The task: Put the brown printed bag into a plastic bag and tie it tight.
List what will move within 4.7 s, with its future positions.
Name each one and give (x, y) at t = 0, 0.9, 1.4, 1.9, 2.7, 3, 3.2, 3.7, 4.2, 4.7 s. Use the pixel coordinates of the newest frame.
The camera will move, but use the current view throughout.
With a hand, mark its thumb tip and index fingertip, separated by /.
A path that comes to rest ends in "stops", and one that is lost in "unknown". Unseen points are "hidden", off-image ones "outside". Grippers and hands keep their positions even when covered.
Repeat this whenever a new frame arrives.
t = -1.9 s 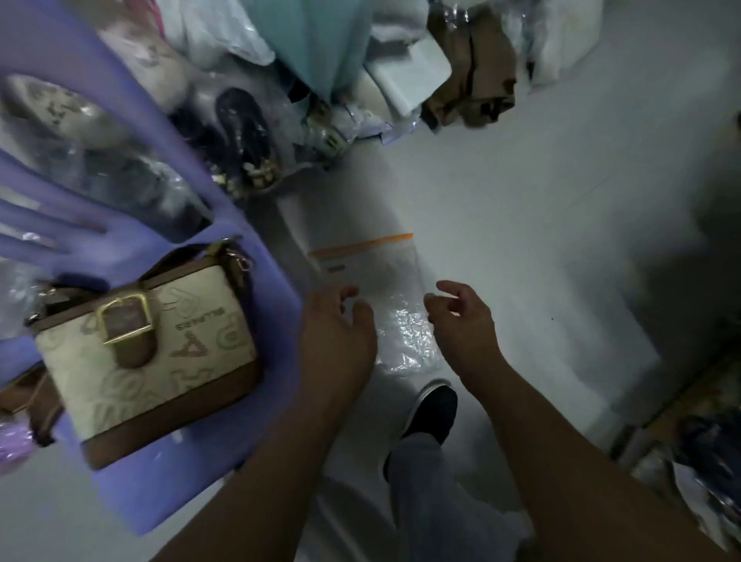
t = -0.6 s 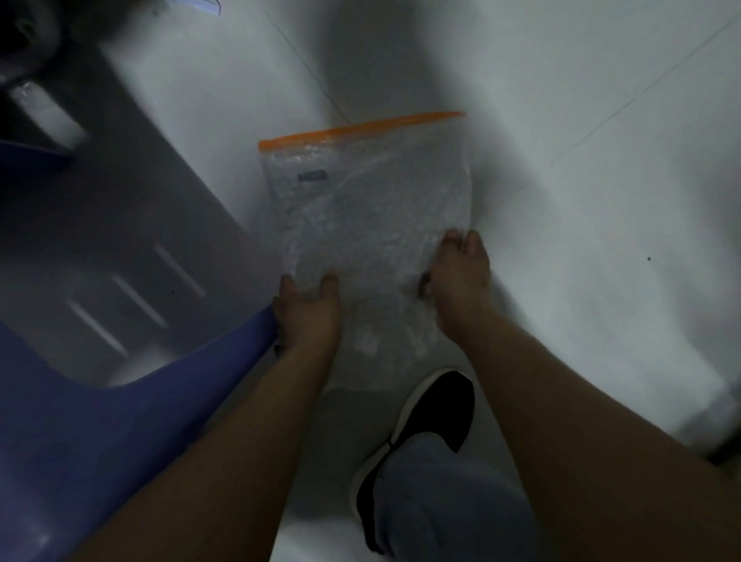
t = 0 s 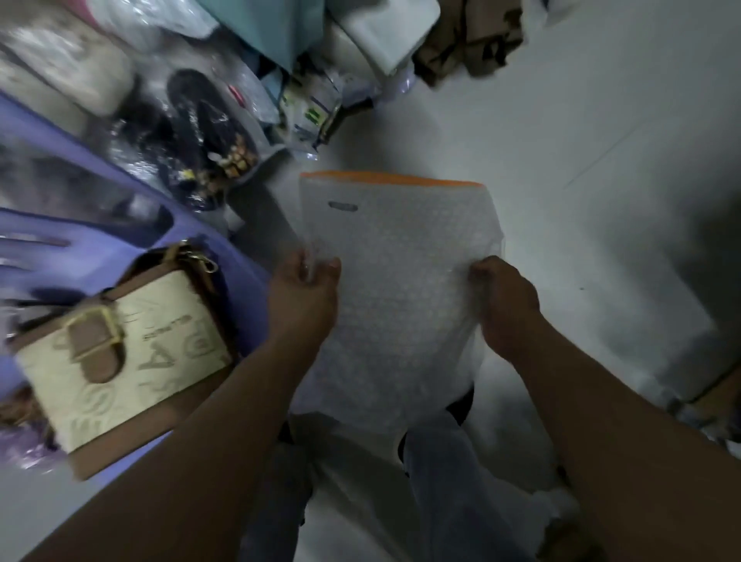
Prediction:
translucent plastic zip bag with orange strip: (394, 295) (90, 445) outside (36, 481) outside outside outside outside outside outside
brown and beige printed handbag: (125, 362) (125, 362) (125, 362) (125, 362) (125, 362) (138, 361) (139, 362) (98, 404) (38, 429) (71, 427)
left hand: (337, 254)/(328, 250) (14, 381)/outside (43, 345)/(51, 367) outside outside outside outside outside outside outside
right hand: (468, 264)/(463, 271) (149, 346)/(176, 310) (118, 350)/(127, 362) (66, 373)/(64, 367) (43, 363)/(53, 359) (88, 368)/(91, 290) (84, 376)/(77, 286) (56, 414)/(60, 358) (18, 438)/outside (30, 482)/(0, 353)

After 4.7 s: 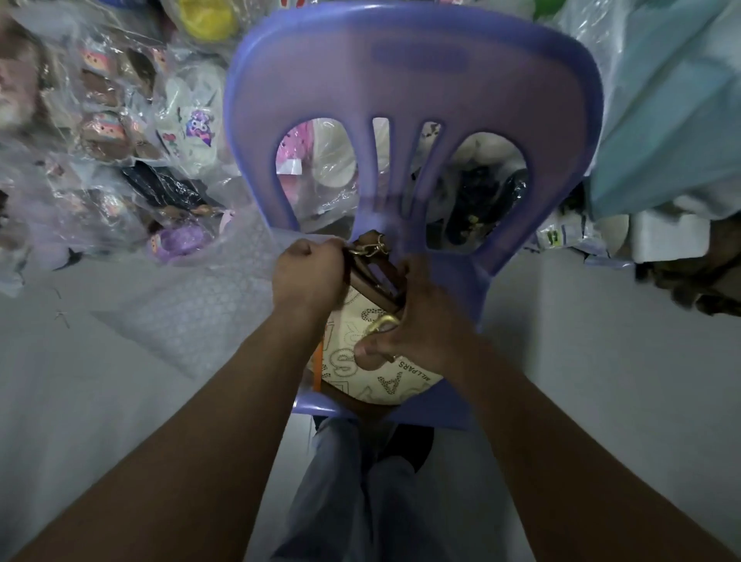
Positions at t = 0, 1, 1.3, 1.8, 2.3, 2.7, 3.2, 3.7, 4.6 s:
translucent plastic zip bag with orange strip: (220, 307) (226, 291) (237, 293) (233, 318) (231, 305) (252, 306) (207, 253) (208, 257) (221, 193)
brown and beige printed handbag: (376, 336) (375, 330) (377, 333) (376, 343) (375, 343) (380, 340) (376, 288) (364, 288) (377, 296)
left hand: (342, 239)/(338, 256) (351, 227)/(353, 235) (349, 240)/(353, 247) (335, 236)/(337, 236) (348, 230)/(347, 239) (378, 251)/(368, 248) (380, 224)/(323, 208) (397, 264)/(375, 229) (286, 313)/(310, 328)
right hand: (355, 352)/(387, 269) (353, 323)/(390, 271) (354, 317)/(389, 277) (355, 312)/(387, 283) (360, 312)/(384, 281) (360, 288)/(383, 270) (366, 264)/(384, 239) (400, 210)/(378, 215) (456, 223)/(430, 249)

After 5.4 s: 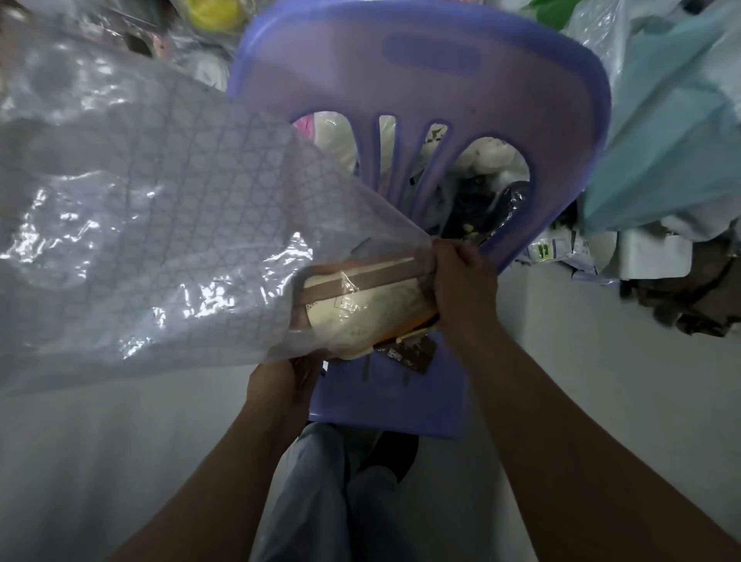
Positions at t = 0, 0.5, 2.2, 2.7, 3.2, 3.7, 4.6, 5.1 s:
translucent plastic zip bag with orange strip: (185, 232) (202, 222) (264, 205) (273, 204) (271, 197) (273, 211) (294, 203) (303, 210)
right hand: (438, 240)/(426, 253) (422, 252)/(413, 260) (447, 301)/(434, 308) (431, 290)/(419, 300) (444, 294)/(427, 301) (462, 294)/(441, 309) (445, 300)/(431, 312) (440, 289)/(427, 297)

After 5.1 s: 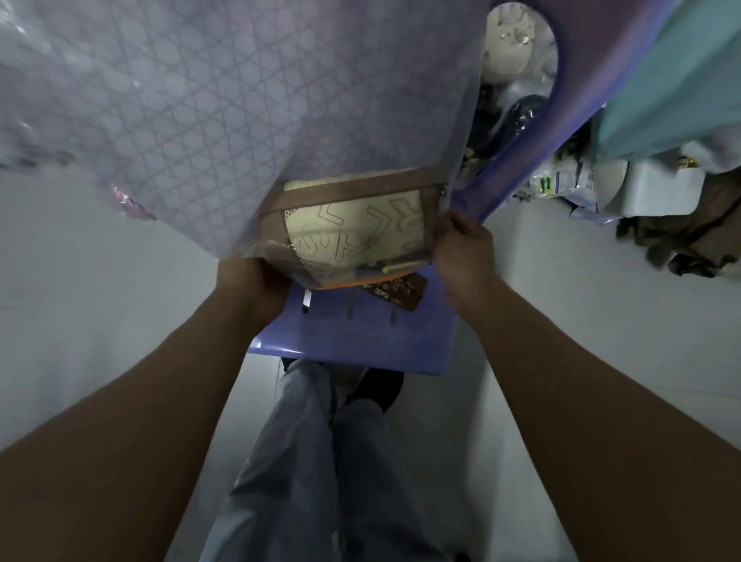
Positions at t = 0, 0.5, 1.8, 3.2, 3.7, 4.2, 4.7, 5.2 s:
translucent plastic zip bag with orange strip: (272, 116) (275, 125) (304, 126) (345, 175) (343, 177) (341, 179) (347, 182) (347, 200)
brown and beige printed handbag: (353, 229) (354, 246) (356, 235) (354, 231) (361, 223) (356, 215) (359, 217) (359, 228)
left hand: (270, 242)/(281, 225) (291, 258)/(306, 255) (241, 229)/(264, 198) (244, 214)/(272, 194) (293, 227)/(299, 225) (269, 212)/(311, 223) (270, 196)/(307, 198) (291, 241)/(292, 234)
right hand: (434, 218)/(419, 227) (428, 241)/(429, 231) (446, 224)/(419, 228) (454, 184)/(413, 205) (444, 208)/(415, 209) (452, 193)/(419, 187) (458, 196)/(429, 196) (445, 241)/(430, 242)

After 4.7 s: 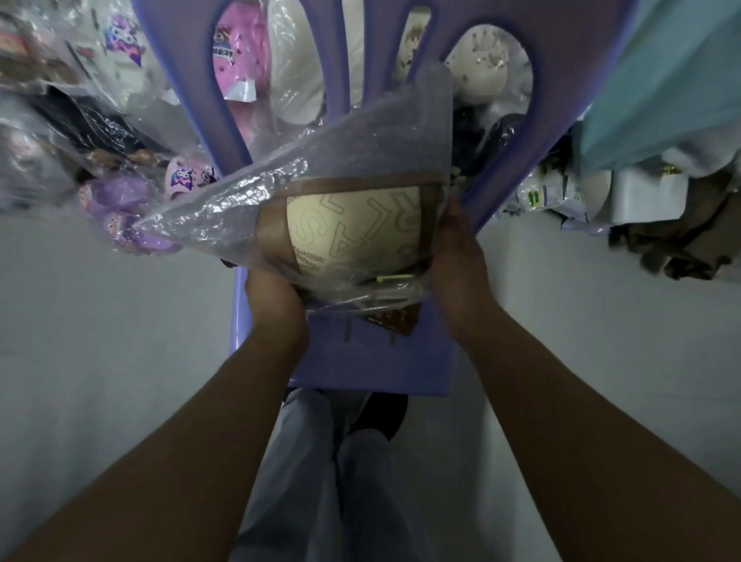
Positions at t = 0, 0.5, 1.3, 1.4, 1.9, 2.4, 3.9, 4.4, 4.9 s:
translucent plastic zip bag with orange strip: (336, 203) (338, 222) (349, 249) (356, 244) (341, 182) (358, 154) (358, 136) (361, 145) (392, 157)
brown and beige printed handbag: (350, 238) (351, 248) (352, 271) (357, 261) (350, 183) (372, 172) (372, 159) (376, 153) (399, 155)
left hand: (259, 221)/(297, 222) (283, 265)/(283, 258) (225, 229)/(257, 259) (236, 211)/(262, 249) (225, 136)/(241, 124) (269, 111)/(223, 84) (426, 225)/(370, 134) (362, 167)/(365, 131) (403, 125)/(397, 141)
right hand: (447, 210)/(419, 213) (439, 257)/(424, 259) (423, 243)/(389, 290) (433, 222)/(404, 276) (438, 192)/(436, 183) (477, 158)/(467, 159) (421, 171)/(414, 162) (414, 199)/(468, 155) (378, 197)/(360, 204)

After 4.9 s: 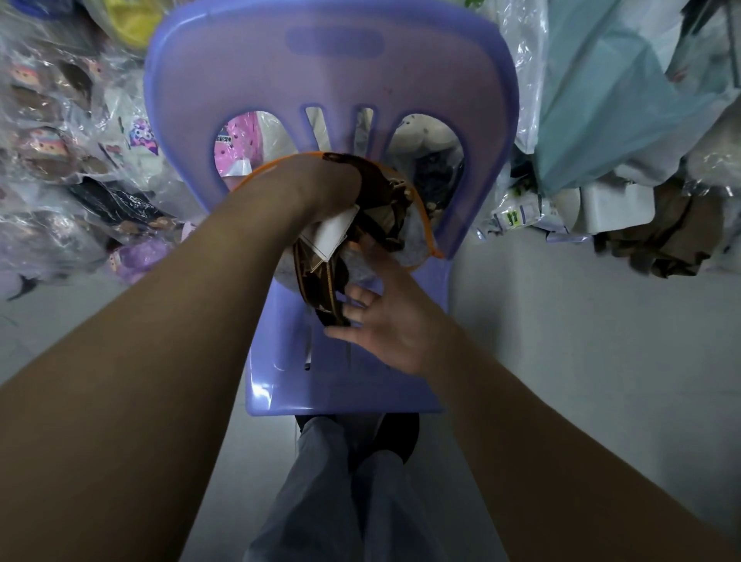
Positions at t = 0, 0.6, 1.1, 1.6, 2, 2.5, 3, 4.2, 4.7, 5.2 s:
translucent plastic zip bag with orange strip: (353, 220) (350, 221) (323, 223) (318, 224) (319, 225) (334, 221) hidden hidden hidden hidden
brown and beige printed handbag: (359, 218) (356, 221) (340, 198) (327, 214) (329, 211) (338, 202) hidden hidden hidden hidden
left hand: (360, 195)/(355, 209) (372, 166)/(360, 212) (342, 134)/(335, 166) (292, 267)/(279, 251) (244, 173)/(231, 186) (160, 168)/(200, 148) unknown
right hand: (347, 251)/(338, 254) (334, 267)/(318, 275) (358, 156)/(376, 150) (317, 213)/(343, 204) (361, 228)/(395, 195) (486, 163)/(458, 151) unknown

